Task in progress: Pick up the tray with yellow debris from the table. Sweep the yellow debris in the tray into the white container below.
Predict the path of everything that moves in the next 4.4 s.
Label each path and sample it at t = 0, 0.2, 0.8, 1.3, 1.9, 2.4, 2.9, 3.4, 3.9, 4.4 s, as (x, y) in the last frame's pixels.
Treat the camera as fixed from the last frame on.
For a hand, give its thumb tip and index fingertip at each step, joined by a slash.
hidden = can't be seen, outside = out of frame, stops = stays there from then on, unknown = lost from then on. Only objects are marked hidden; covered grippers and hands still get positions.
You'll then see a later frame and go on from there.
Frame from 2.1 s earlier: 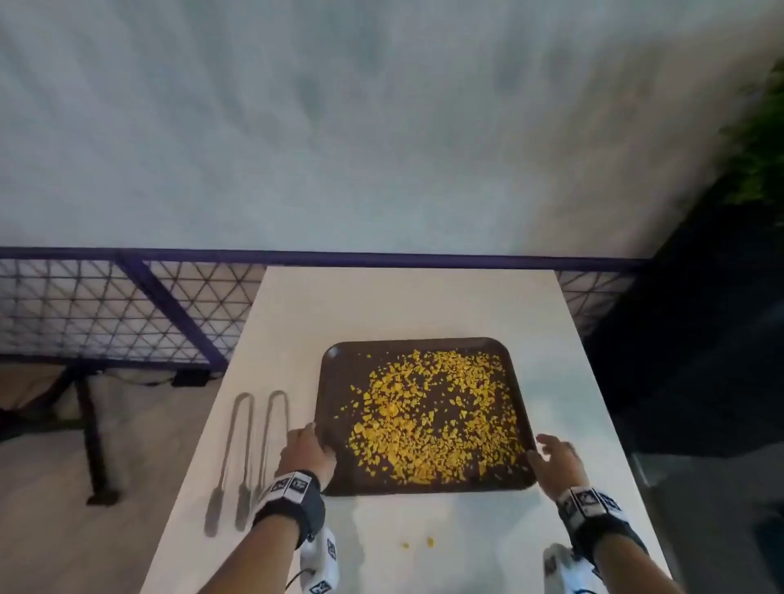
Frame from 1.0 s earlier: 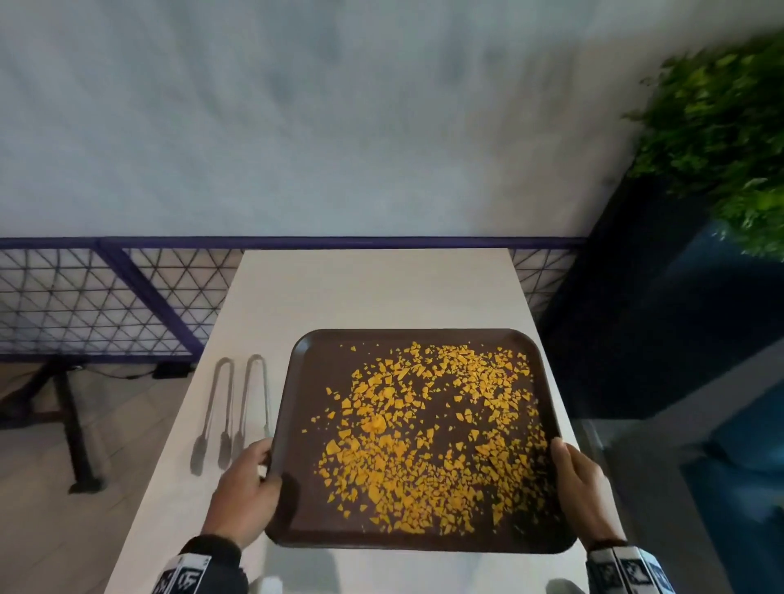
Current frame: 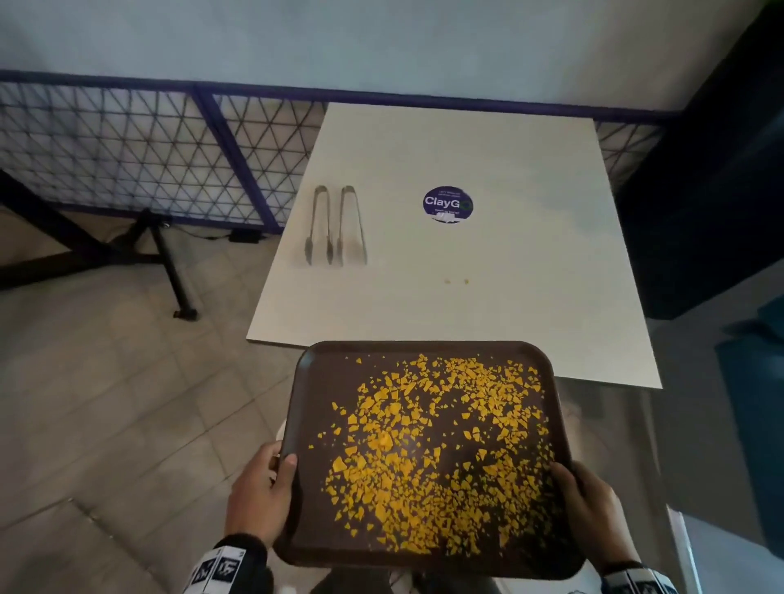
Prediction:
brown plastic tray: (428, 454) (388, 489) (384, 465) (395, 430) (401, 439) (400, 436) (408, 433) (410, 435) stops
yellow debris crumbs: (435, 456) (397, 489) (391, 468) (400, 432) (406, 441) (405, 437) (414, 434) (399, 432) (416, 444) (412, 445)
left hand: (291, 455)/(292, 451) (259, 489)/(260, 484) (292, 467)/(288, 461) (322, 429)/(321, 424) (325, 432)/(324, 425) (440, 435)/(442, 410) (435, 431)/(426, 399) (473, 432)/(471, 402) (419, 421)/(413, 393) (392, 408)/(382, 384)
right hand: (553, 467)/(548, 479) (510, 509)/(499, 513) (471, 473)/(460, 487) (462, 437)/(454, 449) (470, 446)/(460, 456) (469, 449)/(460, 455) (477, 448)/(466, 452) stops

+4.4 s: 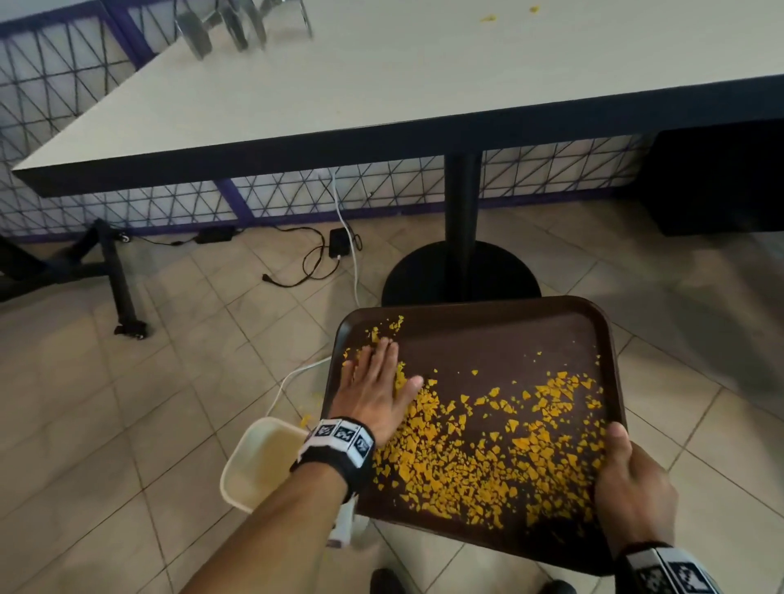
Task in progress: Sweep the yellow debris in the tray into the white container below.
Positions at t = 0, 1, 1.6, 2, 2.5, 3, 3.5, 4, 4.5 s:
brown plastic tray: (475, 424) (467, 422) (444, 426) (441, 416) (442, 420) (449, 414) (438, 415) (434, 415) (432, 411)
yellow debris crumbs: (472, 447) (461, 449) (419, 443) (444, 438) (451, 450) (418, 436) (391, 438) (376, 438) (376, 437)
left hand: (418, 377)/(394, 342) (370, 385)/(352, 361) (545, 425)/(538, 376) (503, 371)/(484, 330) (450, 401)/(429, 360) (479, 466)/(473, 415) (518, 412)/(500, 360) (553, 451)/(552, 400) (508, 462)/(503, 412)
right hand: (620, 426)/(601, 445) (603, 419)/(583, 447) (578, 419)/(556, 435) (585, 418)/(560, 432) (580, 416)/(553, 438) (589, 414)/(565, 428) (579, 412)/(555, 426) (575, 413)/(548, 424) (573, 409)/(545, 424)

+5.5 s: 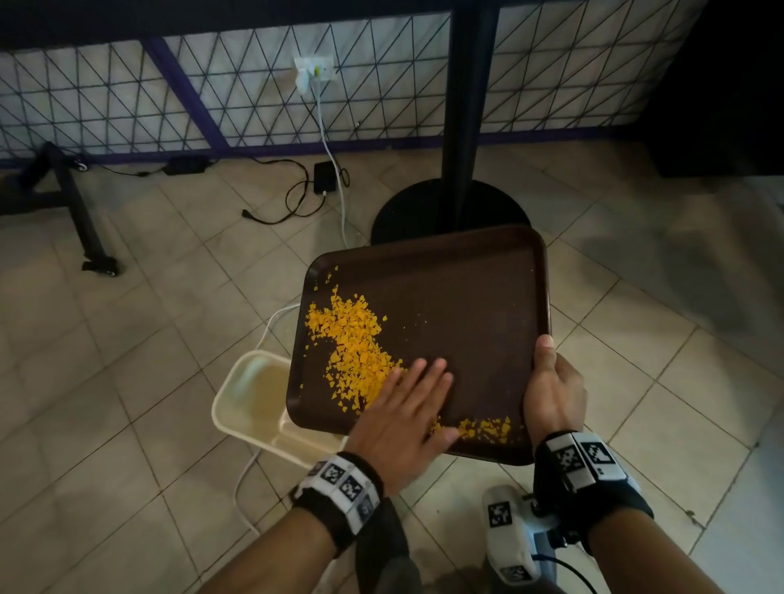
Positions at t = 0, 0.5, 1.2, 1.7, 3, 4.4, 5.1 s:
brown plastic tray: (423, 340) (423, 339) (406, 344) (409, 340) (411, 343) (408, 345) (408, 337)
yellow debris crumbs: (358, 358) (356, 353) (345, 370) (344, 354) (350, 385) stops
left hand: (456, 429)/(447, 376) (404, 453)/(398, 404) (449, 465)/(447, 410) (384, 471)/(385, 425) (355, 302)/(335, 277) (328, 331)/(304, 310) (353, 354)/(330, 326)
right hand: (554, 334)/(525, 350) (551, 334)/(523, 351) (532, 335)/(507, 353) (536, 332)/(509, 350) (533, 330)/(510, 353) (529, 328)/(509, 361) (532, 326)/(509, 351)

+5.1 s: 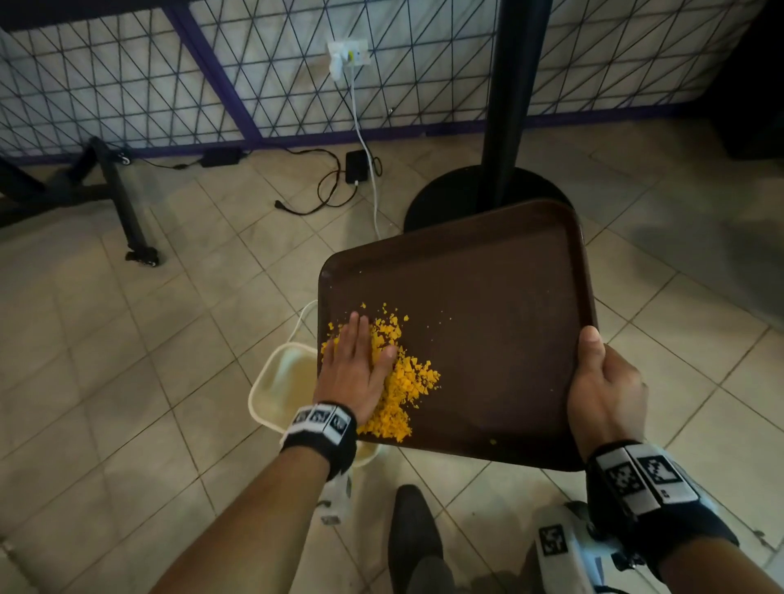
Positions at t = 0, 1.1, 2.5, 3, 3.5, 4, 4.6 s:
yellow debris crumbs: (388, 381) (348, 377) (376, 409) (394, 411) (384, 413) (393, 419) (348, 401)
left hand: (392, 349)/(367, 319) (437, 359)/(411, 317) (362, 386)/(342, 360) (389, 358)/(360, 334) (380, 289)/(352, 268) (412, 324)/(381, 290) (497, 355)/(462, 301)

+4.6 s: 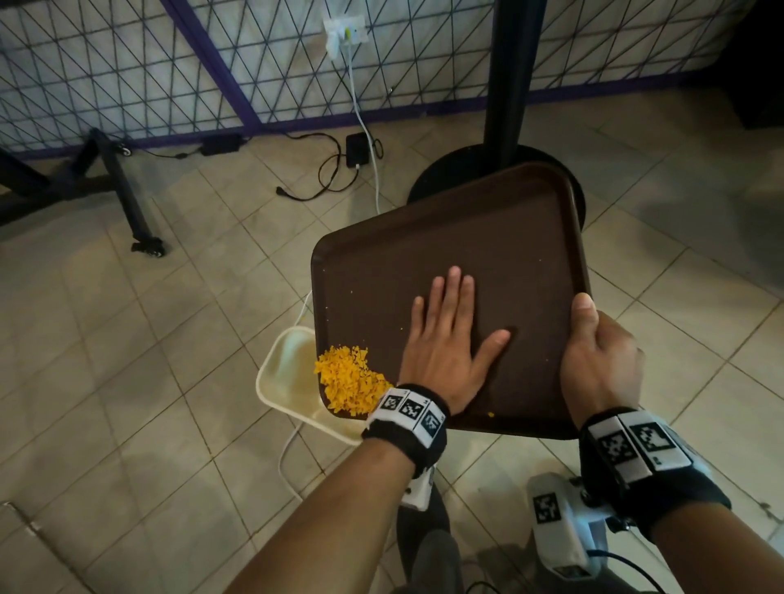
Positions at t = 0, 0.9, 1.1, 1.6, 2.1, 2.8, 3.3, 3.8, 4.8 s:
brown plastic tray: (451, 304) (459, 296) (458, 295) (457, 291) (458, 286) (455, 288) (463, 284) (470, 285) (461, 292)
yellow debris crumbs: (352, 380) (355, 364) (348, 360) (367, 370) (384, 381) (392, 388) (350, 380) (348, 362) (360, 396)
left hand: (499, 331)/(464, 279) (393, 419)/(373, 377) (367, 407)/(358, 372) (371, 384)/(353, 356) (377, 346)/(354, 318) (390, 379)/(361, 349) (448, 432)/(435, 380) (359, 389)/(354, 361) (367, 407)/(352, 379)
right hand: (592, 292)/(562, 325) (601, 291)/(571, 320) (600, 291)/(570, 323) (596, 290)/(569, 322) (599, 289)/(570, 320) (594, 289)/(567, 321) (605, 288)/(578, 319) (615, 286)/(582, 319) (605, 289)/(577, 324)

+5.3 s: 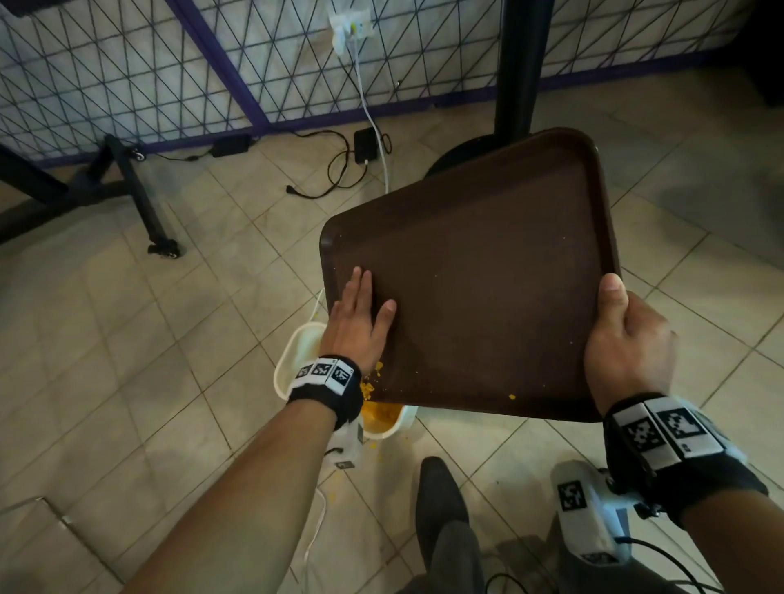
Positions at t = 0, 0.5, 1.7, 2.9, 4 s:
brown plastic tray: (470, 279) (480, 281) (484, 268) (465, 259) (466, 270)
yellow debris crumbs: (379, 409) (347, 397) (366, 377) (394, 418) (394, 418)
left hand: (389, 302)/(366, 272) (422, 386)/(403, 356) (403, 390)/(386, 354) (376, 396)/(372, 383) (454, 412)/(454, 364)
right hand: (619, 275)/(593, 313) (626, 279)/(599, 316) (638, 269)/(605, 304) (618, 265)/(602, 312) (612, 270)/(590, 315)

